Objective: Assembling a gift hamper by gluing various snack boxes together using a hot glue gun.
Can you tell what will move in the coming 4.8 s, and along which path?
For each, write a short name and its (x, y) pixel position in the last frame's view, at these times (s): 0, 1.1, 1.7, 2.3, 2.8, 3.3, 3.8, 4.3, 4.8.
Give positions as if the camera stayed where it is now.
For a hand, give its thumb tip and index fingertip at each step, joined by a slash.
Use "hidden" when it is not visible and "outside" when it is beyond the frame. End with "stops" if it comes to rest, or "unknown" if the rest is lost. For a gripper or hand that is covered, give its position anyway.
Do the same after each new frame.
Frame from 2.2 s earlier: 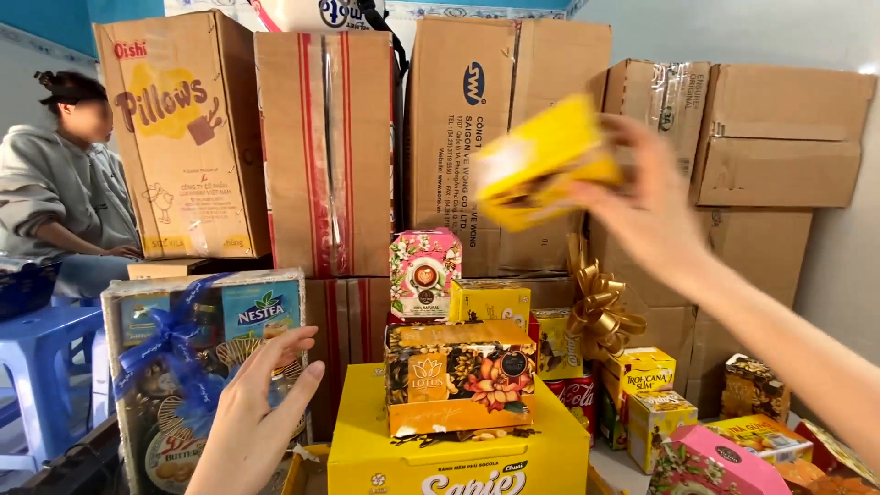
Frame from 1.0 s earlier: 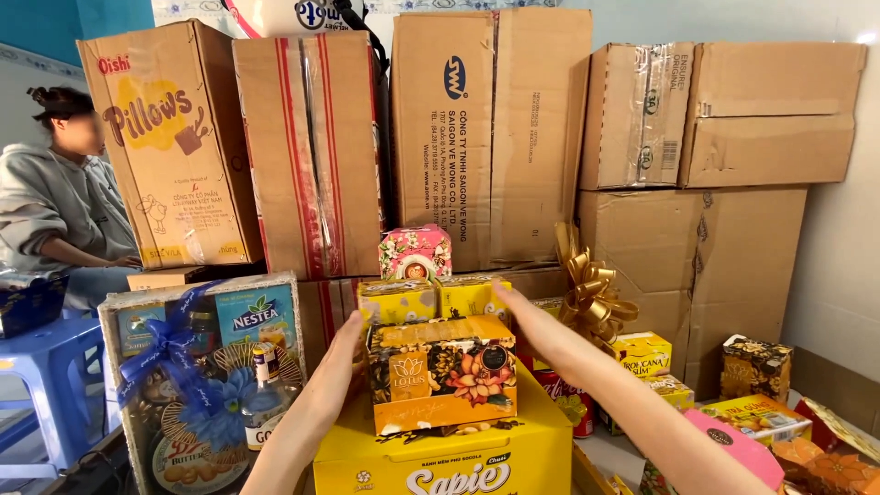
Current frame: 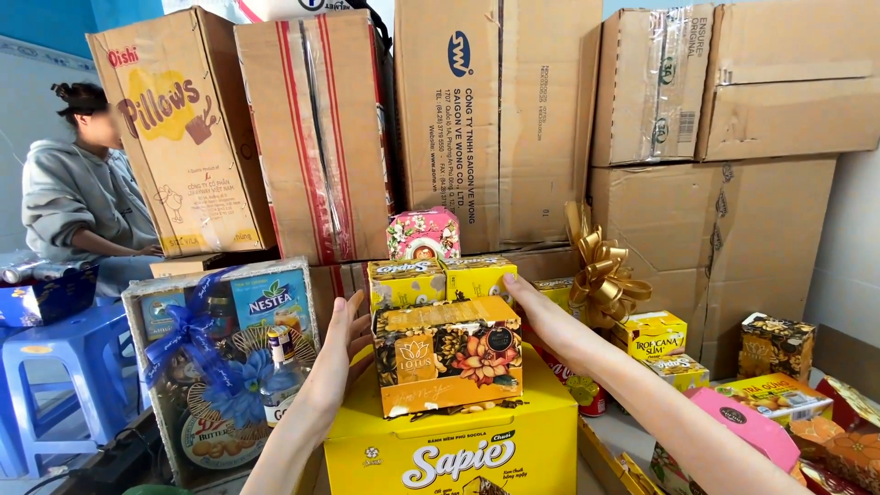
small yellow Sapie box: (407, 286) (402, 289) (407, 283) (438, 236) (605, 352) hidden hidden hidden hidden
left hand: (345, 302)/(363, 294) (395, 308)/(360, 281) (399, 268)/(376, 245) (395, 234)/(382, 163) (386, 379)/(346, 316) (392, 394)/(371, 343) (385, 390)/(368, 340) (379, 379)/(376, 311) (384, 382)/(385, 326)
right hand: (504, 275)/(483, 280) (478, 268)/(492, 279) (515, 268)/(505, 246) (489, 284)/(499, 168) (602, 349)/(635, 312) (583, 424)/(600, 396) (585, 391)/(587, 366) (500, 335)/(477, 301) (486, 345)/(468, 323)

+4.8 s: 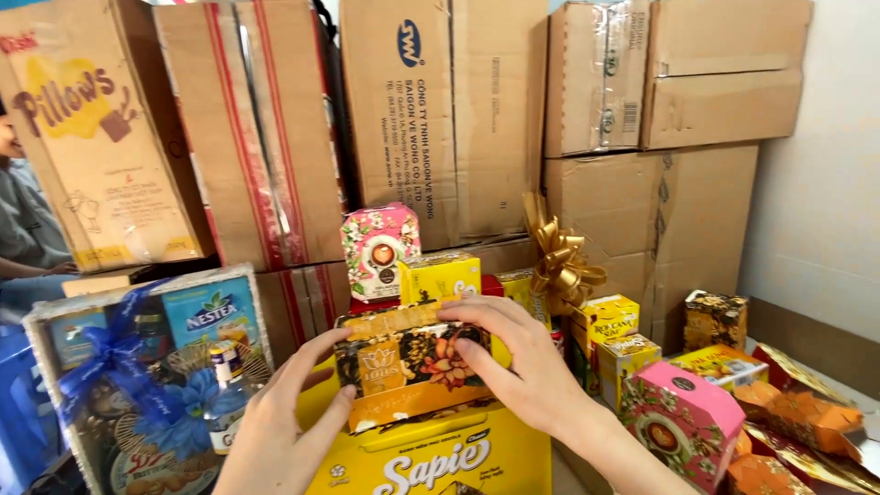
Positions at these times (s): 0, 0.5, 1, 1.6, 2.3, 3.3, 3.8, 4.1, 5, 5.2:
small yellow Sapie box: (441, 281) (441, 281) (441, 281) (443, 281) (588, 357) (601, 404) stops
large pink floral coffee box: (679, 425) (679, 425) (679, 425) (679, 425) (679, 425) (519, 214) (390, 274) (403, 276) (408, 235) (410, 239)
left hand: (352, 391)/(350, 330) (349, 392)/(345, 322) (317, 376)/(299, 324) (335, 383)/(332, 330) (329, 371)/(302, 308) (351, 385)/(322, 315) (362, 377)/(334, 327) (366, 387)/(308, 314) (349, 327)/(319, 287) (372, 304)/(344, 269)
right hand: (460, 340)/(439, 319) (504, 316)/(478, 264) (594, 336)/(569, 323) (425, 258)/(407, 247) (560, 306)/(573, 299) (538, 210)/(528, 170) (409, 239)/(387, 231) (430, 241)/(426, 236) (433, 228)/(429, 205) (433, 286)/(429, 237)

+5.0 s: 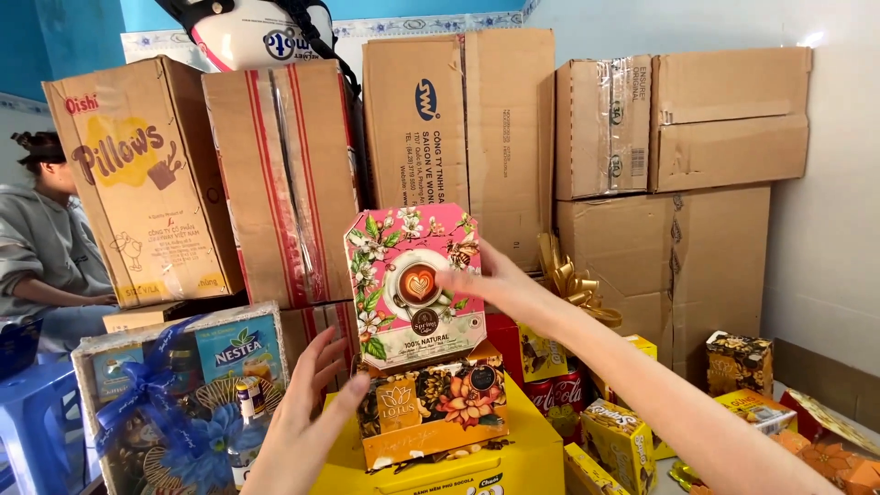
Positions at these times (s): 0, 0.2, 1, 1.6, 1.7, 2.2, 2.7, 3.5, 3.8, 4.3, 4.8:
large pink floral coffee box: (417, 285) (418, 286) (414, 290) (413, 290) (412, 291) (412, 289) (412, 289) (443, 255) (540, 288) (459, 320) (458, 317)
left hand: (362, 367)/(335, 326) (384, 345)/(359, 309) (383, 356)/(360, 329) (382, 356)/(358, 329) (383, 356)/(360, 329) (381, 357)/(360, 329) (381, 355)/(362, 329) (350, 362)/(328, 322) (313, 395)/(312, 365) (352, 435)/(339, 386) (302, 434)/(302, 380)
right hand: (441, 274)/(439, 249) (441, 330)/(439, 280) (449, 353)/(442, 305) (447, 352)/(442, 307) (448, 353)/(442, 308) (446, 354)/(439, 310) (447, 354)/(440, 310) (482, 304)/(480, 262) (540, 333)/(570, 292) (501, 367)/(492, 323) (567, 380)/(551, 354)

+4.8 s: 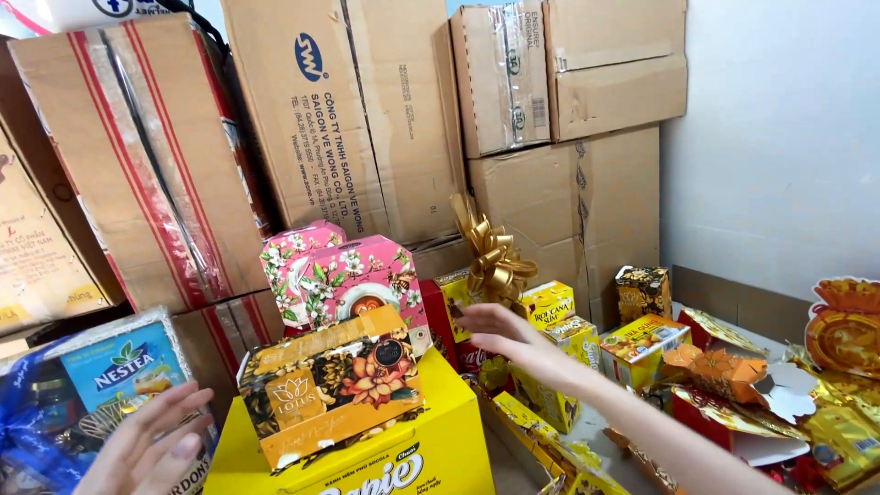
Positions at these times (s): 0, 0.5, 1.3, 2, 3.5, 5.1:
large pink floral coffee box: (364, 293) (364, 293) (364, 293) (364, 293) (344, 205) (275, 274)
yellow and orange snack box: (645, 351) (630, 352) (564, 234) (660, 331) (617, 369) (617, 369)
left hand: (196, 446)/(193, 389) (172, 435)/(182, 392) (182, 421)/(200, 373) (175, 439)/(196, 407) (44, 471)/(71, 439) (103, 446)/(133, 404)
right hand: (476, 335)/(463, 312) (617, 362)/(633, 314) (585, 291)/(641, 192) (635, 344)/(656, 303) (377, 198)/(376, 187) unknown

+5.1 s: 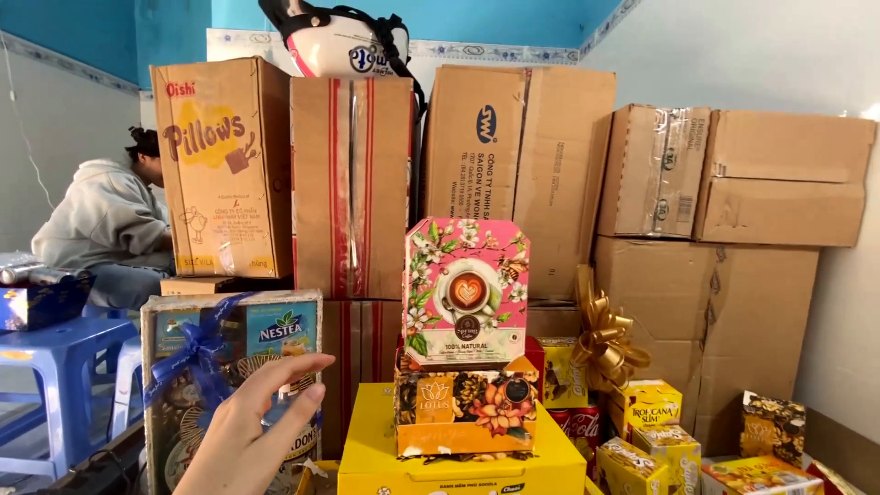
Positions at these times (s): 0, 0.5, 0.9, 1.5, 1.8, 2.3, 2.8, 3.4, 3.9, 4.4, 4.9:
large pink floral coffee box: (466, 292) (466, 292) (466, 292) (466, 292) (466, 292) (470, 291) (470, 292) (472, 291) (526, 268) (623, 368) (638, 361)
left hand: (320, 378)/(332, 355) (327, 386)/(332, 363) (330, 391)/(335, 368) (342, 382)/(351, 369) (360, 375)/(366, 341) (373, 394)/(391, 356) (375, 399)/(391, 358) (306, 383)/(311, 355) (313, 384)/(316, 356) (332, 393)/(335, 368) (338, 398)/(334, 374)

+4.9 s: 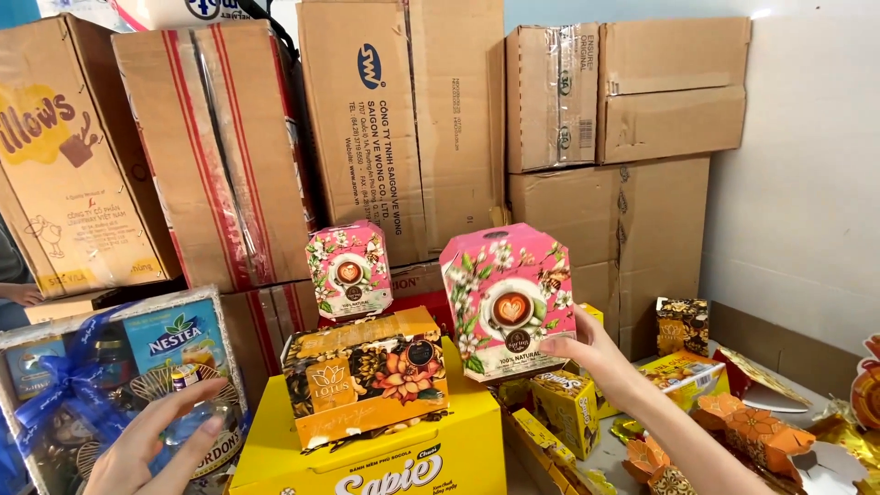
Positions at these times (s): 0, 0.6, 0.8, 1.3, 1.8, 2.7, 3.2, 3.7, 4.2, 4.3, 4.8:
small yellow Sapie box: (565, 410) (565, 410) (565, 410) hidden hidden (527, 305) (481, 332) (480, 333) (481, 332) (481, 332) (491, 329)
large pink floral coffee box: (510, 302) (512, 317) (505, 317) (589, 373) (589, 436) stops
left hand: (227, 402)/(226, 376) (205, 414)/(203, 389) (204, 423)/(199, 392) (226, 415)/(235, 384) (241, 421)/(253, 386) (245, 403)/(258, 347) (259, 408)/(278, 352) (264, 410)/(281, 352) (251, 396)/(277, 355) (246, 391)/(274, 355) (233, 390)/(255, 350)
right hand: (539, 346)/(537, 312) (525, 360)/(555, 329) (517, 357)/(520, 322) (601, 416)/(612, 374) (547, 344)/(562, 344) (539, 304)/(541, 262) (493, 313)/(484, 265) (491, 324)/(486, 264) (488, 331)/(485, 265) (487, 334)/(485, 266) (516, 300)/(507, 265)

